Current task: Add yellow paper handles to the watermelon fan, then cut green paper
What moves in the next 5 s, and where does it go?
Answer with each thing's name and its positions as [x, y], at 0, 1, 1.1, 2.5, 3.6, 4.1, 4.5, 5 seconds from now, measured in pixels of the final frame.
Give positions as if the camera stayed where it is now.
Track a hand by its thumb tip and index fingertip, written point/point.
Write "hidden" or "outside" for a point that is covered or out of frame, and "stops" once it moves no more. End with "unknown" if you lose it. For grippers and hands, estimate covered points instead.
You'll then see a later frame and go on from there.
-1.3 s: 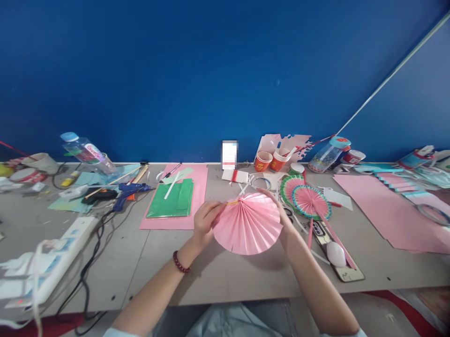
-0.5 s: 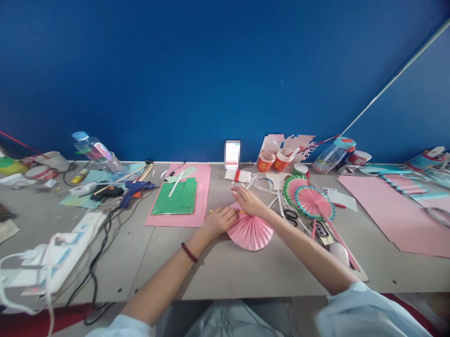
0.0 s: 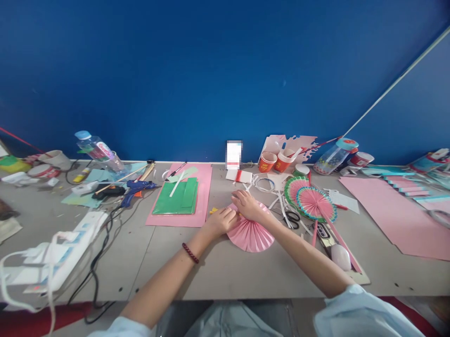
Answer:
watermelon paper fan with yellow handles: [251, 229] [250, 230] [250, 230] [250, 229] [252, 228] [253, 228] [259, 225] [253, 213]
left hand: [235, 217]/[234, 221] [230, 221]/[238, 217] [228, 224]/[239, 217] [225, 216]/[227, 215] [227, 208]/[229, 209] [245, 245]/[248, 212] [234, 222]/[247, 217] [223, 209]/[232, 202]
right hand: [234, 201]/[230, 200] [234, 202]/[232, 194] [234, 202]/[232, 194] [239, 226]/[235, 220] [244, 214]/[240, 216] [249, 213]/[242, 212] [250, 202]/[246, 205] [265, 207]/[257, 188]

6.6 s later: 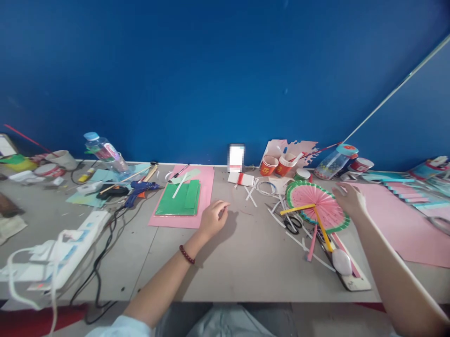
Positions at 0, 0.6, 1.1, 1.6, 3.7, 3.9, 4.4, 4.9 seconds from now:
small pink paper sheet: hidden hidden hidden [201, 202] [220, 203] [230, 209] [233, 216] [246, 237]
left hand: [226, 209]/[231, 206] [196, 191]/[197, 186] [198, 201]/[198, 195] [190, 197]/[194, 194] unknown

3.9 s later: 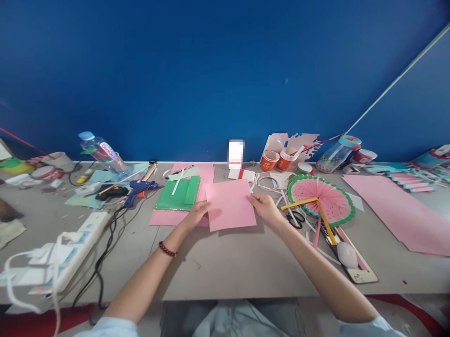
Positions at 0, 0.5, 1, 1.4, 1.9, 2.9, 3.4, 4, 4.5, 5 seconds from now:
small pink paper sheet: [231, 205] [235, 211] [249, 232] [248, 252] [240, 218] [237, 223] stops
green paper strip: [192, 190] [192, 190] [192, 190] [192, 190] [192, 190] [193, 186] [231, 195] [224, 202] [227, 205] [226, 205]
left hand: [212, 203]/[216, 208] [220, 208]/[220, 216] [217, 208]/[221, 221] [234, 239]/[237, 229] [224, 219]/[227, 213] [192, 193]/[195, 188] [217, 202]/[225, 201] [226, 210]/[221, 200] [230, 213]/[223, 209] [232, 214]/[228, 211]
right hand: [247, 195]/[251, 207] [251, 205]/[252, 214] [253, 207]/[251, 212] [242, 215]/[239, 215] [249, 209]/[245, 200] [246, 213]/[241, 208] [245, 216]/[239, 208] [265, 206]/[261, 202] [277, 222]/[268, 219] [294, 218]/[292, 214]

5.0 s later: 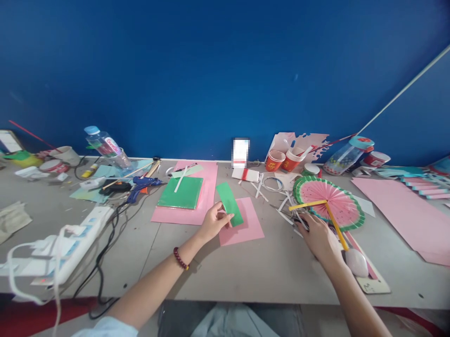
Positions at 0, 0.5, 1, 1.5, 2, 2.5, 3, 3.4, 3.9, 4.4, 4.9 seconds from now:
green paper strip: [230, 204] [230, 205] [231, 205] [230, 205] [231, 205] [230, 205] [223, 199] [219, 194] [216, 192] [219, 194] [219, 195]
black-handled scissors: [300, 219] [300, 221] [298, 219] [301, 221] [312, 227] [347, 223] [259, 209] [254, 216] [243, 228] stops
left hand: [235, 214]/[231, 211] [236, 215]/[233, 210] [235, 215]/[233, 211] [235, 215]/[234, 212] [236, 216]/[234, 212] [236, 215]/[232, 212] [229, 209]/[228, 206] [225, 204]/[222, 200] [220, 203]/[212, 191] stops
right hand: [299, 221]/[297, 216] [303, 223]/[300, 220] [307, 223]/[299, 218] [303, 224]/[303, 223] [323, 231]/[318, 225] [348, 228]/[345, 224] [262, 224]/[252, 220] [257, 225]/[252, 226] [237, 232]/[240, 238] stops

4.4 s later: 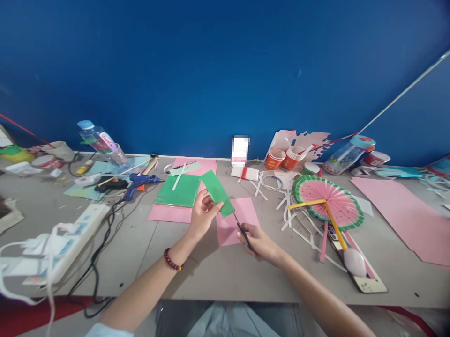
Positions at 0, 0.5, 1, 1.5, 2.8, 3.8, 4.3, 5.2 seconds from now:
left hand: [222, 203]/[212, 190] [222, 204]/[212, 191] [222, 204]/[213, 192] [223, 204]/[214, 192] [222, 204]/[213, 192] [222, 204]/[213, 192] [218, 199]/[216, 199] [219, 201]/[215, 212]

